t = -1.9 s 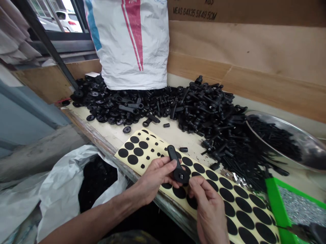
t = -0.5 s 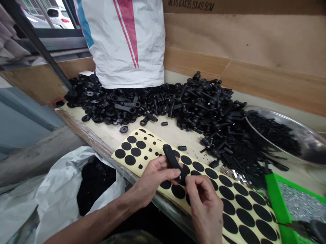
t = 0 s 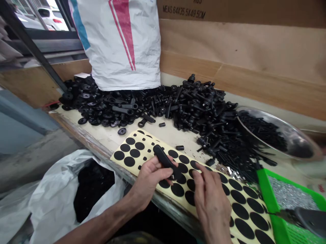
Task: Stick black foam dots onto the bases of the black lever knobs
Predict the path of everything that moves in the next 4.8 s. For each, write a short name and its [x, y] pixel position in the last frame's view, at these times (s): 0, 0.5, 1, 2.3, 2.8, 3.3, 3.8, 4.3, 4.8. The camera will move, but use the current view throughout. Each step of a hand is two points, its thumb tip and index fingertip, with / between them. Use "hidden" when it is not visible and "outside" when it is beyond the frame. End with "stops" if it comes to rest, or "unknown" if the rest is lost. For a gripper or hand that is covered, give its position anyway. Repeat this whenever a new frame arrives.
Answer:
black lever knob: [169, 163] [99, 167] hidden hidden hidden hidden hidden hidden hidden
black lever knob: hidden hidden hidden hidden [208, 173] [182, 171] [165, 161] stops
black foam dot: [140, 146] [140, 146] [137, 146] [211, 173] [201, 173] [192, 174] [182, 174] [180, 171] [180, 170]
left hand: [174, 169]/[175, 161] [105, 174]/[108, 172] [136, 156]/[139, 150] [207, 146]/[211, 138] [194, 163]/[198, 162] [176, 176]/[181, 175] [167, 161]/[171, 159] stops
right hand: [194, 173]/[193, 166] [168, 171]/[166, 166] [141, 150]/[139, 148] [218, 184]/[219, 184] [226, 176]/[238, 165] [185, 169]/[212, 156] [192, 175]/[192, 186] [181, 173]/[180, 183] [178, 173]/[179, 182]

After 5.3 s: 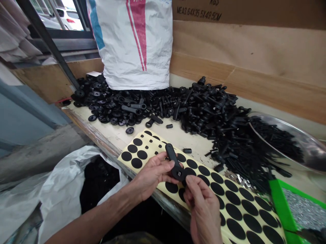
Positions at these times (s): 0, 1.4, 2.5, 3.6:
black lever knob: [174, 162] [171, 160] [159, 164] hidden
black foam dot: [188, 175] [180, 173] hidden hidden
left hand: [176, 161]/[179, 159] [178, 170]/[175, 159] [159, 167]/[162, 163] [137, 165]/[140, 153]
right hand: [187, 176]/[186, 184] [186, 174]/[185, 183] [179, 173]/[174, 173] [148, 160]/[145, 160]

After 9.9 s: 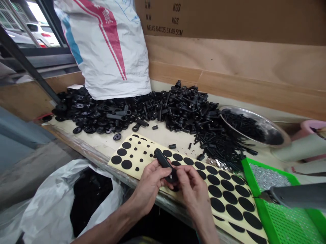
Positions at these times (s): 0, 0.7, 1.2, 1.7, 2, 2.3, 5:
black foam dot: [127, 164] [127, 164] [122, 166] [127, 169] [142, 167] [162, 170] hidden
left hand: [172, 167]/[173, 163] [121, 174]/[126, 166] [120, 174]/[120, 164] [117, 170]/[126, 165] [138, 163]/[139, 167] [158, 165]/[159, 169] [178, 176]/[180, 167]
right hand: [182, 169]/[176, 171] [130, 167]/[130, 164] [127, 169]/[127, 171] [133, 168]/[132, 173] [156, 167]/[158, 153] [171, 171]/[170, 177] outside/[277, 226]

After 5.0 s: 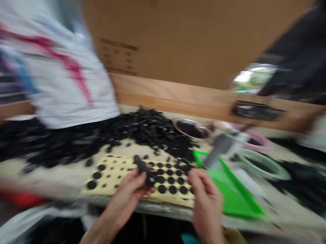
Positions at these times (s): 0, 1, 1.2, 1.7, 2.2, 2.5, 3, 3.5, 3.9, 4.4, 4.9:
black lever knob: [145, 170] [137, 177] [137, 177] [137, 177] [137, 176] [136, 175] [132, 176] [133, 178] [129, 180] [118, 180] hidden
black foam dot: hidden [150, 183] [150, 183] [150, 183] [149, 184] [146, 183] [143, 181] [142, 186] hidden hidden hidden
left hand: [145, 172]/[147, 168] [138, 175]/[144, 177] [139, 175]/[145, 176] [139, 175]/[145, 176] [138, 175]/[144, 174] [137, 174]/[143, 173] [139, 183]/[140, 173] [139, 184]/[139, 177] [134, 186]/[136, 175] [121, 184]/[125, 174] [56, 213]/[62, 200]
right hand: [196, 183]/[194, 179] [150, 182]/[152, 190] [149, 182]/[152, 190] [150, 182]/[153, 191] [149, 182]/[151, 190] [148, 182]/[151, 189] [146, 184]/[147, 191] [145, 184]/[147, 185] [149, 179]/[148, 176] [129, 182]/[127, 185] [104, 186]/[101, 182]

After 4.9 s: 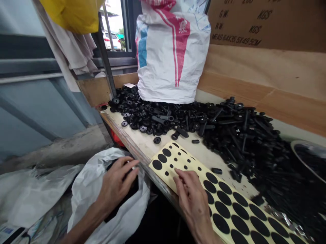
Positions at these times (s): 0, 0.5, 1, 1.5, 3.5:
black foam dot: [157, 165] [157, 165] [154, 166] [155, 164] [199, 158]
left hand: [138, 171]/[142, 162] [153, 171]/[158, 168] [152, 169]/[153, 167] [152, 171]/[158, 171] [150, 147]/[146, 141]
right hand: [176, 178]/[173, 170] [162, 172]/[158, 170] [162, 175]/[158, 170] [165, 173]/[160, 168] [211, 176]/[202, 162]

